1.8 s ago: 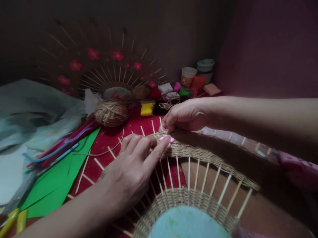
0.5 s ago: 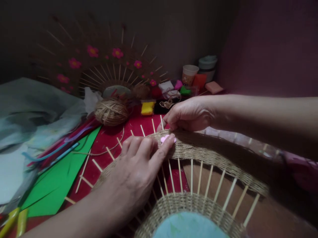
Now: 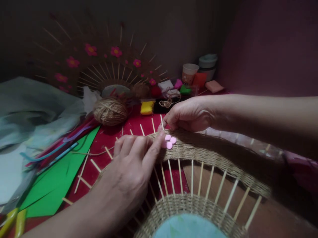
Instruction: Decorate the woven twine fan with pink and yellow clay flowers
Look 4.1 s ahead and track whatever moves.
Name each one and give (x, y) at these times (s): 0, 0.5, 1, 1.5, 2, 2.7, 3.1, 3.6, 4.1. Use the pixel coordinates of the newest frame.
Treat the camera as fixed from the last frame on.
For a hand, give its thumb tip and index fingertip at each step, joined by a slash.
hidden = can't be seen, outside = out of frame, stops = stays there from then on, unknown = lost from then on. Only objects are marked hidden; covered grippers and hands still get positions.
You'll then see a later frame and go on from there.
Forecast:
yellow clay in clear plastic wrapper: hidden hidden hidden hidden hidden hidden (240, 112) (229, 112) (244, 212)
left hand: (149, 160)/(167, 135) (150, 164)/(167, 138) (155, 165)/(173, 140) (152, 156)/(170, 136) (150, 156)/(166, 136) (145, 147)/(156, 134) (141, 166)/(161, 150) unknown
right hand: (170, 132)/(164, 131) (171, 132)/(166, 131) (170, 132)/(165, 130) (169, 132)/(162, 130) (170, 131)/(163, 130) (171, 121)/(169, 122) (213, 91)/(212, 93) (221, 112)/(221, 104) (239, 186)/(214, 176)

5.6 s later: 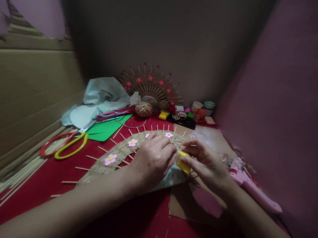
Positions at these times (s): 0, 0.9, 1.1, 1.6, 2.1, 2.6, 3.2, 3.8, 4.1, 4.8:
yellow clay in clear plastic wrapper: (183, 162) (187, 160) (189, 157) (188, 158) (187, 157) (187, 160) (186, 160) (198, 144) (200, 142) (203, 143)
small piece of yellow clay: hidden (175, 149) (173, 146) (172, 145) (172, 144) (177, 154) (178, 156) (171, 146) (167, 144) (163, 146)
left hand: (177, 152)/(175, 154) (179, 154)/(177, 159) (173, 145)/(175, 149) (172, 150)/(170, 150) (175, 151)/(172, 150) (179, 157)/(182, 155) (173, 159)/(176, 162) (172, 145)/(174, 145) (171, 146)/(169, 146) (166, 141)/(164, 148)
right hand: (182, 157)/(184, 149) (184, 156)/(180, 147) (187, 151)/(184, 142) (187, 153)/(182, 138) (190, 153)/(178, 149) (179, 156)/(178, 160) (183, 154)/(183, 158) (195, 138)/(192, 140) (195, 138)/(194, 142) (196, 138)/(196, 141)

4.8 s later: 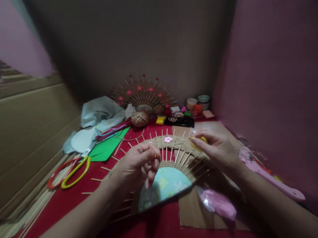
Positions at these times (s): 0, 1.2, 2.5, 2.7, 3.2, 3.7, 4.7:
small piece of yellow clay: (156, 157) (134, 135) (153, 135) hidden hidden hidden (169, 139)
left hand: (158, 151)/(158, 157) (137, 136)/(134, 134) (155, 137)/(155, 132) (169, 133)/(166, 135) (173, 139)/(170, 138) (170, 139)/(171, 138) (167, 138)/(167, 139)

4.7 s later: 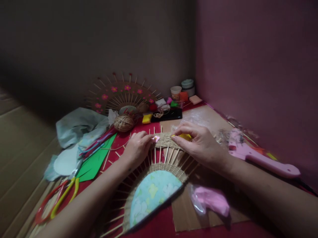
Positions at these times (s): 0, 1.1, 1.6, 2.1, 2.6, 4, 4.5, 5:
yellow clay in clear plastic wrapper: (183, 138) (183, 138) (183, 137) (183, 138) (183, 138) (175, 146) (173, 162) (169, 165)
left hand: (153, 139)/(154, 139) (157, 146)/(158, 142) (160, 145)/(160, 140) (158, 143)/(157, 137) (155, 144)/(154, 136) (159, 145)/(160, 135) (164, 153)/(169, 150) (142, 159)/(147, 158)
right hand: (173, 136)/(172, 140) (173, 136)/(172, 140) (174, 136)/(173, 140) (173, 137)/(172, 140) (173, 137)/(172, 141) (169, 140)/(167, 143) (167, 154)/(159, 157) (164, 165)/(153, 142)

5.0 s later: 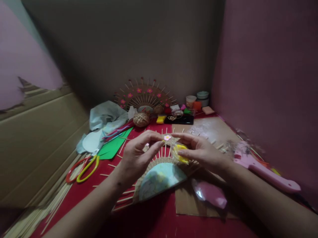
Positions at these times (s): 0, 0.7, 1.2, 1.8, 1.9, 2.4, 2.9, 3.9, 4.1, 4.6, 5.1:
yellow clay in clear plastic wrapper: (181, 153) (184, 157) (184, 157) (182, 164) (182, 165) (182, 163) (179, 156) (209, 130) (213, 126) stops
pink clay in clear plastic wrapper: (210, 194) (210, 194) (210, 194) (210, 194) (210, 194) (210, 194) (210, 194) (210, 194) (210, 194) (209, 191) (197, 187)
left hand: (162, 143)/(165, 143) (171, 160)/(177, 162) (166, 150)/(167, 153) (174, 157)/(175, 159) (174, 158)/(173, 159) (174, 159)/(169, 156) (161, 155)/(162, 151) (142, 140)/(142, 138) (144, 140)/(148, 137) (159, 149)/(167, 139) (179, 183)/(186, 188)
right hand: (177, 153)/(169, 135) (175, 149)/(171, 142) (176, 149)/(172, 142) (173, 154)/(167, 150) (173, 155)/(167, 151) (174, 155)/(169, 144) (176, 151)/(170, 145) (198, 132)/(193, 126) (194, 159)/(189, 155) (211, 197)/(203, 184) (196, 188)/(189, 175)

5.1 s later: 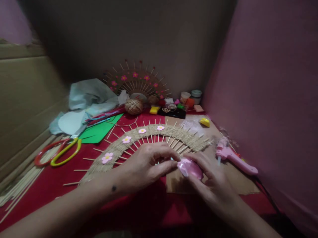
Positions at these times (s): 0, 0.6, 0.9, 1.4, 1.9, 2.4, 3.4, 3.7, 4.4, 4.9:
pink clay in clear plastic wrapper: (190, 169) (182, 164) (176, 161) (175, 159) (174, 155) (176, 161) (179, 159) (180, 162) (184, 156) (185, 156)
small piece of pink clay: hidden hidden hidden hidden hidden hidden (160, 148) (157, 141) (152, 146) (153, 150)
left hand: (178, 164)/(183, 168) (173, 161)/(171, 160) (173, 158)/(168, 154) (167, 154)/(168, 149) (161, 152)/(164, 151) (166, 157)/(169, 154) (162, 149)/(160, 154) (158, 143)/(158, 145) (153, 141)/(151, 147) (153, 147)/(154, 150)
right hand: (188, 170)/(184, 159) (182, 167)/(175, 152) (182, 166)/(173, 148) (170, 172)/(164, 168) (169, 160)/(170, 162) (171, 159)/(161, 154) (173, 156)/(171, 164) (174, 161)/(165, 159) (177, 154)/(178, 161) (177, 154)/(177, 159)

